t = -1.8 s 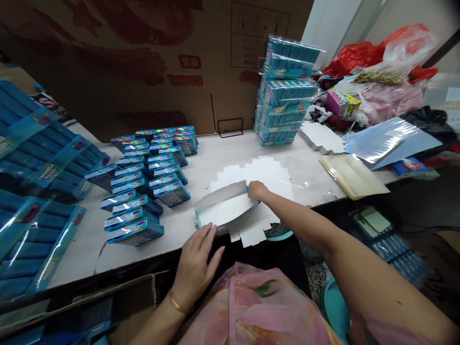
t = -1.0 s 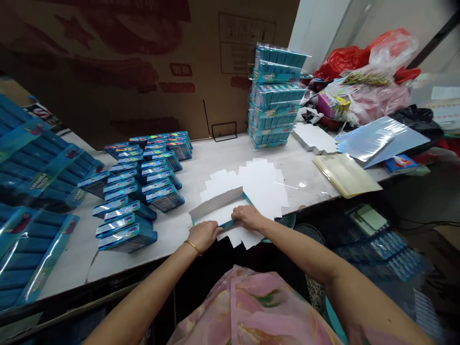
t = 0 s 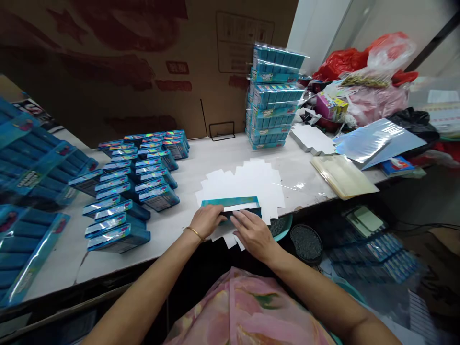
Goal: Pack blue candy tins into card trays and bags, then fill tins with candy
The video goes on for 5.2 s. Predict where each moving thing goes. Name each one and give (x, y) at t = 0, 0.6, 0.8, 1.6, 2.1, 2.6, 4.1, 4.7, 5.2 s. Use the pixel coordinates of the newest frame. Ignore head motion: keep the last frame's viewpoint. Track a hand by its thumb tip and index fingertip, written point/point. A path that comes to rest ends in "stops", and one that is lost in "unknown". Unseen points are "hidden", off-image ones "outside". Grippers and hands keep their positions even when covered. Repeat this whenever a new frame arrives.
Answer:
blue and white card tray: (231, 207) (229, 212) (229, 220) (228, 217) (227, 218) (226, 211) (224, 215) stops
bunch of three blue candy tins: (157, 193) (157, 193) (157, 193) (157, 193) (157, 193) (157, 193) (162, 190) (222, 185) (226, 185)
left hand: (226, 219)/(222, 219) (225, 222)/(221, 223) (227, 222)/(222, 228) (223, 232)/(218, 234) (213, 210)/(213, 211) (212, 211)/(210, 202) (143, 190)/(138, 183) (210, 185)/(206, 173) (215, 187)/(211, 174)
right hand: (238, 227)/(232, 216) (240, 221)/(235, 214) (237, 220)/(236, 220) (240, 229)/(242, 225) (238, 202)/(237, 204) (253, 203)/(253, 197) (164, 173)/(164, 168) (234, 176)/(228, 169) (236, 176)/(233, 171)

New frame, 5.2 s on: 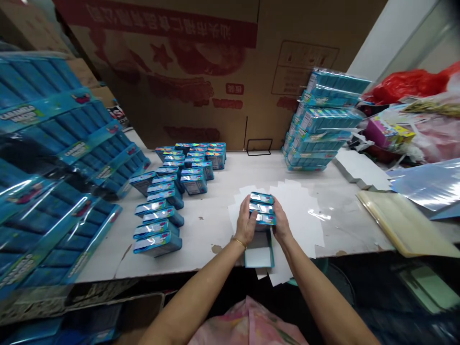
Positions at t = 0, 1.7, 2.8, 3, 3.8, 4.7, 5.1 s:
blue and white card tray: (259, 245) (259, 245) (259, 245) (259, 245) (254, 237) (253, 235) (260, 240)
bunch of three blue candy tins: (157, 234) (266, 254) (265, 248) (265, 248) (259, 243) (256, 240) (263, 246)
clear plastic bag: (335, 217) (335, 217) (335, 217) (335, 217) (342, 225) (341, 221) (308, 176)
left hand: (255, 212)/(250, 195) (252, 263)/(251, 232) (243, 218)/(239, 211) (253, 222)/(241, 210) (259, 233)/(256, 225) (261, 233)/(255, 223) (271, 233)/(261, 217)
right hand: (276, 203)/(271, 195) (290, 253)/(282, 230) (267, 267)/(264, 231) (299, 231)/(299, 212) (316, 222)/(321, 212) (312, 208)/(318, 207) (318, 207)/(310, 207)

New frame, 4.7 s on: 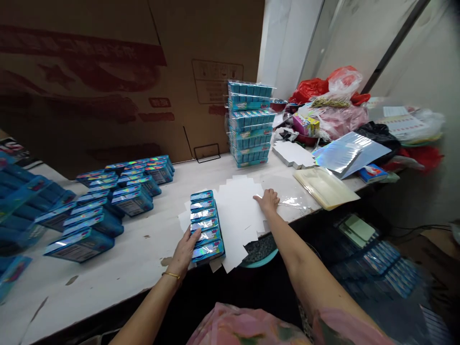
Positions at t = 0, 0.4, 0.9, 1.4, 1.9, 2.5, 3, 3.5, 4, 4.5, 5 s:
blue and white card tray: (207, 236) (209, 237) (211, 234) (211, 234) (211, 234) (211, 234) (211, 234) (205, 236) (205, 254) stops
bunch of three blue candy tins: (203, 206) (203, 206) (201, 209) (201, 209) (201, 209) (201, 209) (201, 209) (196, 210) (199, 223) stops
bunch of three blue candy tins: (207, 239) (208, 241) (209, 240) (209, 240) (209, 240) (209, 240) (209, 240) (205, 247) (206, 268) stops
clear plastic bag: (289, 199) (247, 168) (195, 223) (191, 220) (210, 203) (196, 164) (200, 190) (196, 190) (199, 199) (200, 197) (197, 199)
left hand: (201, 228)/(199, 222) (198, 222)/(193, 212) (181, 229)/(184, 238) (165, 242)/(166, 223) (154, 219)/(163, 210) (175, 183)/(178, 184) (186, 200)/(186, 197) (185, 204)/(186, 202) unknown
right hand: (257, 194)/(263, 192) (243, 189)/(240, 191) (198, 249)/(197, 227) (200, 231)/(201, 232) (226, 201)/(225, 198) (210, 174)/(217, 173) (211, 197)/(213, 200) (210, 195)/(212, 199) (214, 210)/(217, 204) (220, 209)/(218, 209) (215, 202)/(215, 206)

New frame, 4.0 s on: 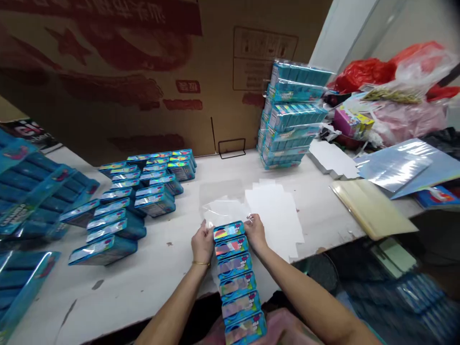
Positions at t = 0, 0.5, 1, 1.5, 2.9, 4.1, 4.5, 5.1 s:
clear plastic bag: (224, 203) (226, 202) (225, 207) (230, 218) (225, 201) (231, 201) (233, 206) (232, 210)
right hand: (244, 225)/(247, 218) (251, 225)/(247, 223) (249, 220)/(247, 223) (251, 246)/(247, 241) (256, 214)/(253, 206) (250, 225)/(251, 223) (251, 230)/(251, 229) (253, 229)/(250, 231)

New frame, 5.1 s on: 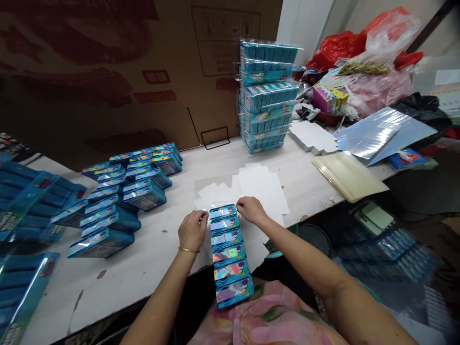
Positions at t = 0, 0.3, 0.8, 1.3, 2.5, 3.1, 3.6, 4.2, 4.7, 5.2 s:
bunch of three blue candy tins: (225, 224) (225, 224) (225, 224) (225, 224) (225, 224) (225, 224) (225, 224) (225, 224) (223, 235) (221, 227)
clear plastic bag: (217, 192) (217, 191) (219, 189) (219, 189) (216, 198) (218, 200) (219, 212) (224, 241) (227, 250) (225, 244)
left hand: (207, 213)/(208, 214) (209, 209)/(208, 211) (208, 221)/(209, 220) (206, 232)/(207, 230) (208, 232)/(207, 238) (206, 235)/(204, 244) (208, 242)/(206, 249) (214, 287)/(213, 293) (213, 281)/(211, 276) (220, 277)/(221, 286)
right hand: (239, 206)/(236, 209) (240, 203)/(237, 208) (240, 216)/(238, 219) (240, 219)/(238, 221) (241, 222)/(241, 227) (240, 223)/(242, 227) (242, 228)/(245, 233) (253, 264)/(257, 270) (256, 269)/(256, 266) (244, 299)/(237, 304)

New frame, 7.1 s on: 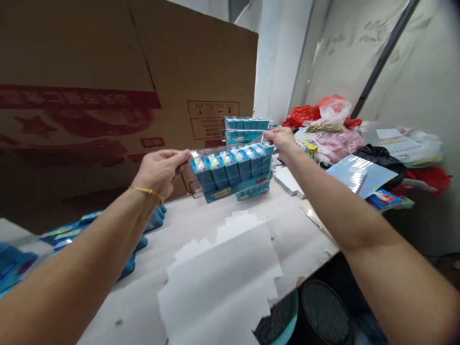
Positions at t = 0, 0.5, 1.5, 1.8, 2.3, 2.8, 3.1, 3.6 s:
blue and white card tray: (236, 184) (251, 145) (254, 142) stops
bunch of three blue candy tins: (253, 161) (263, 130) (265, 133) stops
bunch of three blue candy tins: (215, 172) (238, 135) (241, 130) stops
clear plastic bag: (233, 169) (251, 131) stops
flat white card blank: (219, 284) (219, 284) (219, 274) (192, 295) (197, 294) (193, 289) stops
left hand: (193, 154)/(189, 160) (232, 116)/(231, 119) outside outside outside outside outside outside
right hand: (262, 134)/(266, 138) (273, 110)/(273, 114) (251, 335)/(239, 327) outside outside outside outside outside

